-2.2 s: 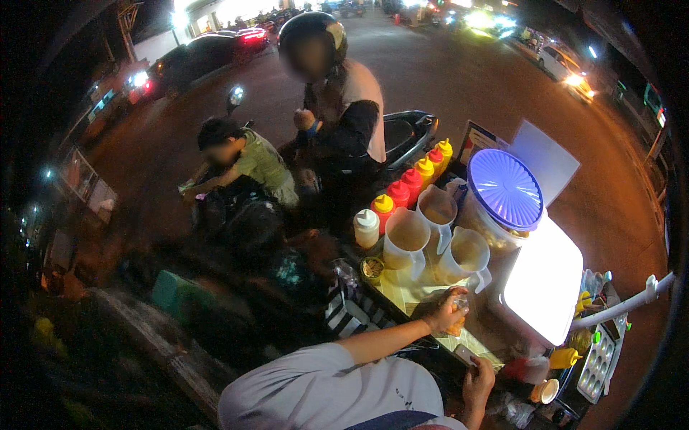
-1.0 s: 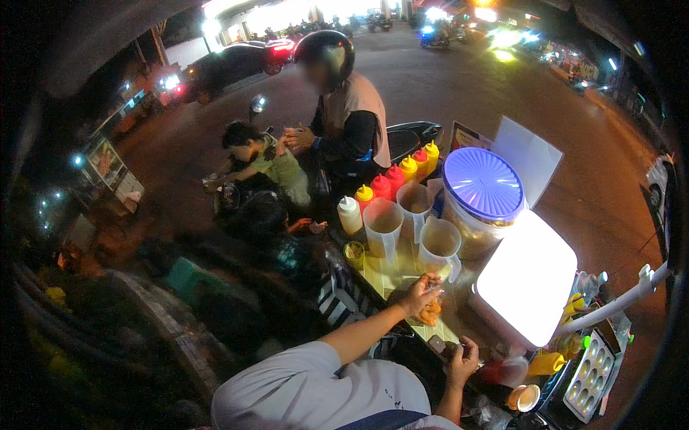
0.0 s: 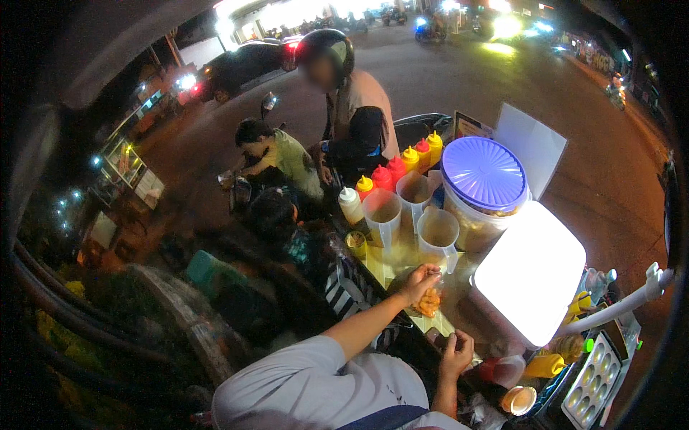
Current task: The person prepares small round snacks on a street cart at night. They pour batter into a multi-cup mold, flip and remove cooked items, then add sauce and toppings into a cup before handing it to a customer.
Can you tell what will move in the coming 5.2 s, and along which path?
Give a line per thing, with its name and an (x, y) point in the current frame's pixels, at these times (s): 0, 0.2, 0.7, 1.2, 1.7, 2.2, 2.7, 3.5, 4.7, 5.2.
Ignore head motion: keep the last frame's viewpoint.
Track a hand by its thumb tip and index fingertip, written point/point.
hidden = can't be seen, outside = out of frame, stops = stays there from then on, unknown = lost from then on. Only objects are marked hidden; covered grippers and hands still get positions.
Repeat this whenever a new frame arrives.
left hand: (437, 276)/(438, 270) (439, 277)/(439, 271) (409, 297)/(413, 287) (354, 283)/(361, 284) (339, 280)/(351, 283) (362, 303)/(370, 298) (379, 313)/(387, 308) (444, 396)/(465, 394) (457, 409)/(461, 406) (463, 407)/(473, 403)
right hand: (454, 336)/(456, 335) (457, 335)/(458, 335) (462, 335)/(463, 335) (461, 337)/(462, 337) (454, 336)/(457, 336) (445, 353)/(450, 350) outside (467, 416)/(467, 418) (457, 417)/(457, 415) (461, 416)/(464, 412)

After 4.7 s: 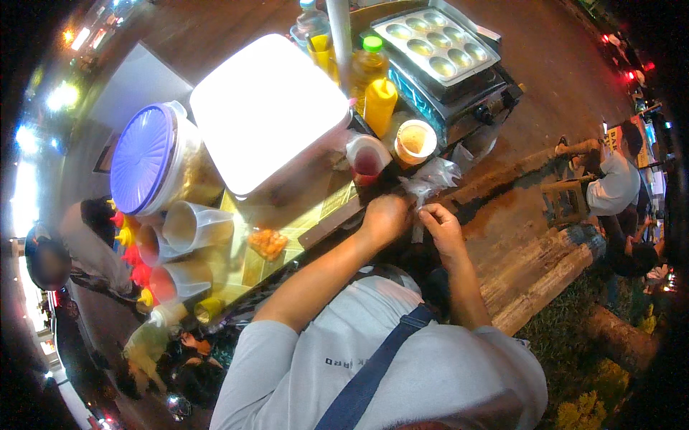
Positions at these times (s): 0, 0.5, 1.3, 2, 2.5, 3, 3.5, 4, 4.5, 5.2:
empty clear plastic carrier bag: (419, 211) (408, 203) (401, 194) (409, 182) (402, 186) (392, 190) (376, 184) (347, 198) (281, 242) (242, 309)
left hand: (410, 212)/(408, 206) (408, 207)/(406, 195) (397, 199)/(394, 194) (401, 204)/(401, 199) (401, 202)/(403, 196) (399, 203)/(404, 200) (381, 189)/(382, 184) (274, 183)/(281, 181) (247, 236)/(253, 232) (238, 351)/(223, 322)
right hand: (420, 214)/(418, 213) (420, 210)/(416, 206) (413, 201)/(417, 198) (421, 197)/(421, 196) (412, 203)/(418, 195) (415, 205)/(417, 195) (411, 199)/(415, 194) (413, 202)/(417, 195) (346, 233)/(339, 207) (256, 295)/(254, 284)

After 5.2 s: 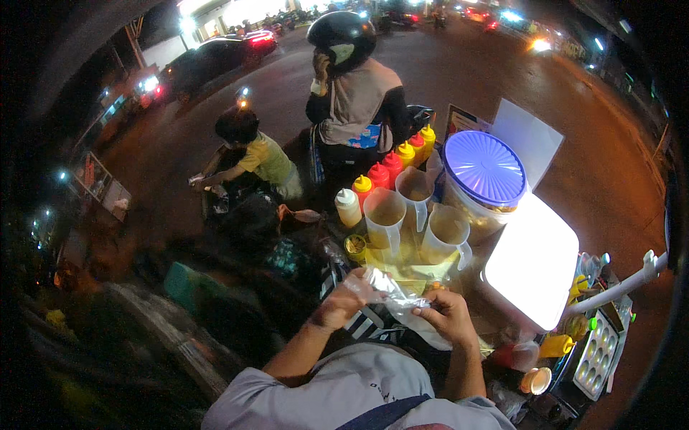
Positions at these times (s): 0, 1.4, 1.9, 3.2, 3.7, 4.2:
empty clear plastic carrier bag: (396, 298) (358, 300) (363, 305) (364, 312) (367, 311) (363, 298)
left hand: (353, 299)/(374, 278) (361, 307)/(356, 301) (349, 306)/(346, 299) (363, 313)/(357, 301) (356, 305)/(348, 299) (356, 299)/(354, 295)
right hand: (413, 309)/(419, 304) (358, 322)/(365, 312) (383, 302)/(385, 304) (381, 307)/(377, 301) (390, 313)/(387, 294) (365, 318)/(359, 307)

